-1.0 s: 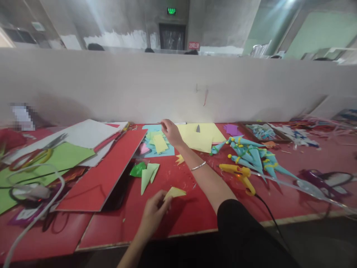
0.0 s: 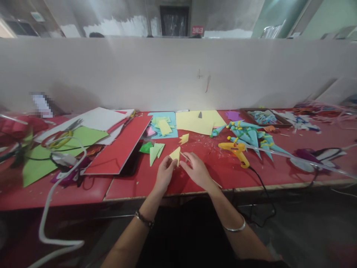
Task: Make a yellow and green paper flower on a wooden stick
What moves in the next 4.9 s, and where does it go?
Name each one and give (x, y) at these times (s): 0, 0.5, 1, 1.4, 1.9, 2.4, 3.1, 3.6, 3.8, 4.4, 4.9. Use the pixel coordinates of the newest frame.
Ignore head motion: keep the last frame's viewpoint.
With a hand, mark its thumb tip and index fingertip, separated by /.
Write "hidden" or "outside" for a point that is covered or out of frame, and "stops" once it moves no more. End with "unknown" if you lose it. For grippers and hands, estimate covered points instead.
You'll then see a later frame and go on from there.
thin wooden stick: (185, 156) (201, 172) (212, 172) (213, 171) (213, 173) (213, 173) (212, 172) (212, 172) (212, 172) (194, 145) (188, 142)
folded yellow paper petal piece: (176, 155) (178, 157) (183, 148) (177, 151) (178, 150) (179, 148) (177, 150) (174, 150) (175, 150) (175, 149) (173, 141)
left hand: (177, 159)/(174, 164) (178, 163)/(177, 166) (178, 152)/(179, 148) (176, 156)/(178, 152) (177, 152)/(175, 143) (179, 147)/(177, 139) (183, 156)/(182, 139) (176, 155)/(176, 150) (175, 152)/(172, 154) (175, 152)/(177, 151) (173, 142)/(172, 148)
right hand: (182, 161)/(181, 154) (181, 162)/(180, 164) (196, 165)/(193, 163) (196, 165)/(193, 164) (196, 166)/(193, 165) (196, 165)/(192, 165) (195, 166)/(193, 165) (195, 166)/(192, 164) (195, 166)/(192, 164) (179, 144)/(178, 146) (180, 142)/(178, 146)

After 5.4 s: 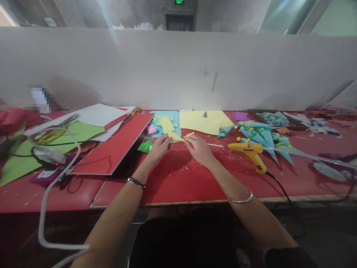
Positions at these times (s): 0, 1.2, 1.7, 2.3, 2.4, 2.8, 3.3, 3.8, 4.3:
thin wooden stick: (202, 143) (201, 144) (200, 145) (199, 146) (199, 146) (200, 150) stops
left hand: (172, 138)/(172, 144) (177, 141)/(172, 152) (177, 140)/(175, 152) (178, 142)/(173, 152) (178, 142)/(172, 152) (179, 142)/(172, 151) (177, 141)/(173, 153) (180, 145)/(178, 150) (179, 143)/(174, 154)
right hand: (185, 140)/(182, 142) (183, 143)/(183, 148) (182, 143)/(185, 150) (182, 145)/(185, 151) (182, 146)/(185, 151) (180, 148)/(184, 153) (179, 147)/(180, 153) stops

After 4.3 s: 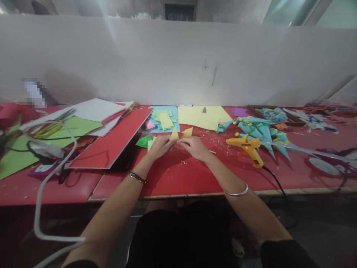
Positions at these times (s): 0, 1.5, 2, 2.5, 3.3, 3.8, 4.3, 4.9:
left hand: (177, 138)/(171, 149) (176, 136)/(172, 148) (176, 134)/(170, 148) (175, 133)/(169, 147) (175, 134)/(171, 144) (176, 136)/(177, 138) (174, 132)/(175, 137) (175, 133)/(174, 137)

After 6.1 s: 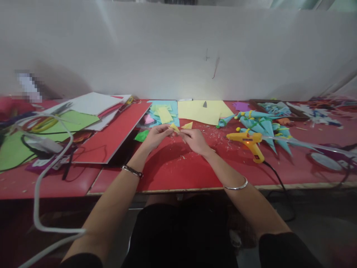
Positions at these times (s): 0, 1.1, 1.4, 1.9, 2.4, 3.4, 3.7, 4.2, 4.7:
thin wooden stick: (195, 141) (194, 143) (194, 143) (196, 140) (196, 142) (194, 144) (189, 144) (189, 145) (191, 150)
left hand: (174, 130)/(176, 132) (175, 130)/(172, 140) (175, 130)/(173, 140) (174, 130)/(173, 139) (174, 129)/(173, 138) (175, 127)/(172, 137) (174, 125)/(172, 135) (174, 125)/(173, 131) (172, 124)/(172, 130)
right hand: (178, 133)/(184, 143) (176, 136)/(176, 141) (176, 135)/(178, 143) (179, 136)/(179, 136) (179, 136)/(179, 137) (177, 137)/(178, 139) (175, 135)/(176, 141) (175, 135)/(175, 139) (175, 133)/(175, 142)

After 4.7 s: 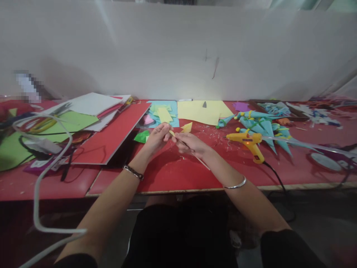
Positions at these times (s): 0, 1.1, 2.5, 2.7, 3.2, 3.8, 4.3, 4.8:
thin wooden stick: (191, 150) (189, 153) (187, 150) (188, 149) (199, 129) (201, 131) (190, 122) (189, 124)
folded yellow paper petal piece: (171, 133) (169, 136) (167, 128) (160, 137) (168, 135) (174, 136) stops
folded yellow paper petal piece: (187, 127) (187, 127) (187, 127) (187, 127) (187, 127) (186, 130) (176, 124) (170, 123)
left hand: (171, 125)/(172, 130) (164, 121)/(163, 135) (160, 118)/(166, 120) (153, 115)/(159, 118) (169, 128)/(169, 132) (166, 126)/(168, 131) (176, 131)/(177, 129) (169, 125)/(169, 134)
right hand: (174, 133)/(174, 143) (171, 138)/(172, 147) (173, 136)/(170, 143) (174, 136)/(173, 141) (191, 125)/(184, 125) (188, 128)/(186, 128) (181, 123)/(180, 123) (178, 123)/(177, 121)

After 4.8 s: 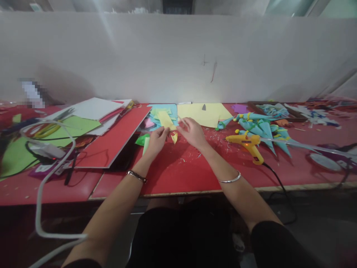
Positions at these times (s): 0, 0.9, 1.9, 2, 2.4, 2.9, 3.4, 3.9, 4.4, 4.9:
thin wooden stick: (189, 127) (193, 133) (194, 136) (194, 136) (194, 137) (196, 135) (192, 137) (193, 140) (194, 133) (193, 139)
folded yellow paper petal piece: (170, 127) (171, 131) (169, 129) (170, 129) (171, 130) (172, 131) (170, 130) (169, 130) (168, 130) (171, 134)
right hand: (178, 126)/(178, 125) (177, 131)/(177, 136) (175, 133)/(179, 140) (175, 133)/(180, 140) (175, 134)/(180, 140) (173, 134)/(179, 139) (174, 134)/(177, 142) (174, 137)/(176, 143) (172, 134)/(173, 132) (173, 138)/(176, 141)

